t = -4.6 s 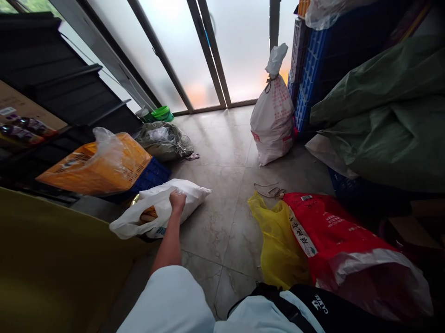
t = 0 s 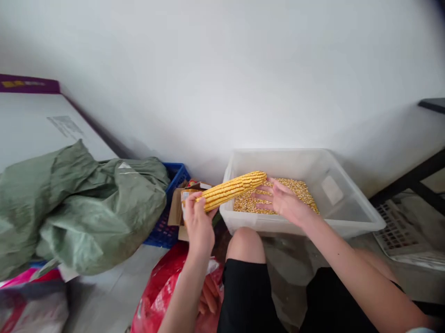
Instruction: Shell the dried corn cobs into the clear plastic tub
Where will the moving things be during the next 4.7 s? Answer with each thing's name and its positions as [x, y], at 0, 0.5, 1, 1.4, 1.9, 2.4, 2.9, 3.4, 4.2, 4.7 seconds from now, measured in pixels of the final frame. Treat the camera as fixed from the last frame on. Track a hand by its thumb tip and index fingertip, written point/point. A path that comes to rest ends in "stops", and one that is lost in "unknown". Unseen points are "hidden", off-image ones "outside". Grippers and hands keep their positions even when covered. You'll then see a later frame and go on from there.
dried yellow corn cob: [231, 190] [287, 169] [284, 175] [290, 169] [282, 174] [292, 178] [288, 174] [277, 165] [287, 166] [282, 169]
left hand: [202, 199]/[199, 196] [291, 190]/[284, 176] [292, 187]/[288, 181] [289, 184]/[286, 172] [289, 186]/[284, 177] [295, 192]/[295, 183] [295, 189]/[290, 180] [284, 183]/[280, 173] [295, 184]/[288, 175] [292, 187]/[288, 177]
right hand: [271, 186]/[262, 178] [297, 161]/[294, 159] [307, 160]/[308, 160] [298, 162]/[302, 174] [321, 156]/[319, 169] [315, 156]/[311, 169] [329, 153]/[328, 159] [400, 178]/[395, 181] outside [343, 193]/[340, 204]

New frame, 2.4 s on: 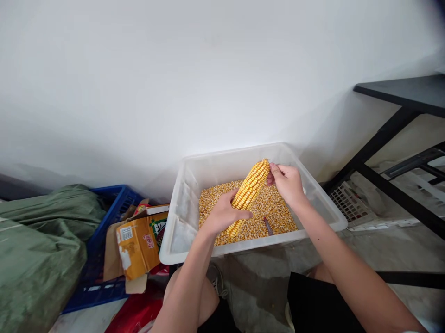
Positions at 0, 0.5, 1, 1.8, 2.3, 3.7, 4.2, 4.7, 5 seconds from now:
dried yellow corn cob: [248, 194] [241, 192] [222, 186] [236, 185] [224, 197] outside outside outside outside
left hand: [252, 215]/[252, 200] [250, 214]/[246, 198] [232, 212]/[228, 195] [248, 209]/[240, 194] [237, 225]/[235, 204] outside unknown
right hand: [269, 163]/[268, 178] [282, 158]/[284, 164] [354, 174]/[350, 177] outside [302, 220]/[302, 229] outside/[223, 300] [243, 297]/[232, 290] outside/[204, 317] outside/[223, 291]

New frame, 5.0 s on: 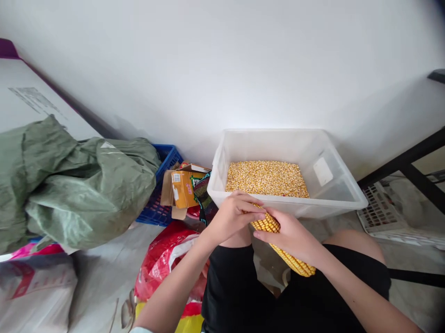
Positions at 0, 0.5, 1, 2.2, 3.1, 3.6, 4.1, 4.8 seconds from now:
dried yellow corn cob: [280, 239] [280, 219] [275, 219] [239, 198] [257, 150] [256, 153] [261, 152] [263, 152]
small red-handled metal prying tool: [286, 194] [286, 194] [286, 194] hidden [286, 190] [283, 160] [273, 162] [273, 162]
left hand: [266, 217]/[270, 216] [278, 220]/[281, 205] [250, 206]/[250, 209] [246, 205]/[243, 200] [264, 156]/[257, 153] [260, 145]/[258, 153] [265, 148]/[262, 153] [266, 149]/[264, 155]
right hand: [256, 232]/[252, 210] [271, 228]/[270, 213] [271, 228]/[268, 209] [290, 183]/[282, 192] [286, 197]/[289, 196] [286, 164]/[279, 170] [278, 173]/[267, 168] [280, 172]/[268, 167]

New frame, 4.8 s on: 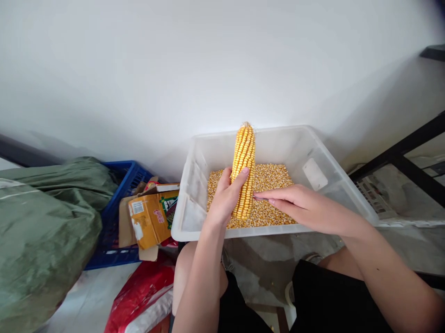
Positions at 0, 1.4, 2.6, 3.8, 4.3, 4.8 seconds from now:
dried yellow corn cob: [243, 172] [241, 170] [241, 169] [243, 170] [243, 170] [233, 171]
left hand: [247, 170]/[246, 174] [245, 166]/[244, 172] [243, 166]/[244, 172] [246, 168]/[245, 174] [246, 167]/[245, 174] [236, 165]/[235, 174]
right hand: [271, 204]/[253, 197] [267, 204]/[251, 199] [265, 205]/[250, 195] [264, 201]/[260, 213] [266, 206]/[252, 196] [267, 198]/[257, 188]

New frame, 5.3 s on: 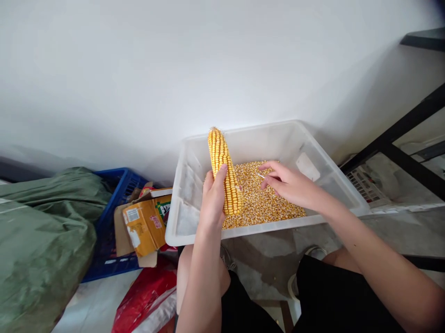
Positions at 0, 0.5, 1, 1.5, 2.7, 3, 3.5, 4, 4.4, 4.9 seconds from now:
dried yellow corn cob: [224, 171] [238, 171] [225, 167] [222, 169] [247, 164] [241, 168] [240, 171] [240, 169] [231, 167] [236, 175]
small red-handled metal prying tool: [265, 177] [252, 194] [243, 188] [244, 182] [269, 180] [273, 174] [259, 191] [258, 189] [250, 186] [252, 187]
left hand: [227, 167]/[227, 173] [239, 169]/[241, 172] [235, 169]/[231, 170] [232, 167]/[230, 170] [260, 178]/[245, 173] [256, 174]/[243, 173] [246, 169]/[247, 172] [254, 172]/[246, 173] [237, 166]/[238, 173] [240, 168]/[240, 180]
right hand: [268, 179]/[258, 173] [259, 195]/[253, 205] [251, 196]/[245, 199] [253, 192]/[247, 196] [258, 193]/[261, 194] [259, 186]/[258, 185] [269, 196]/[262, 201] [264, 193]/[267, 208] [258, 193]/[247, 192] [258, 196]/[247, 192]

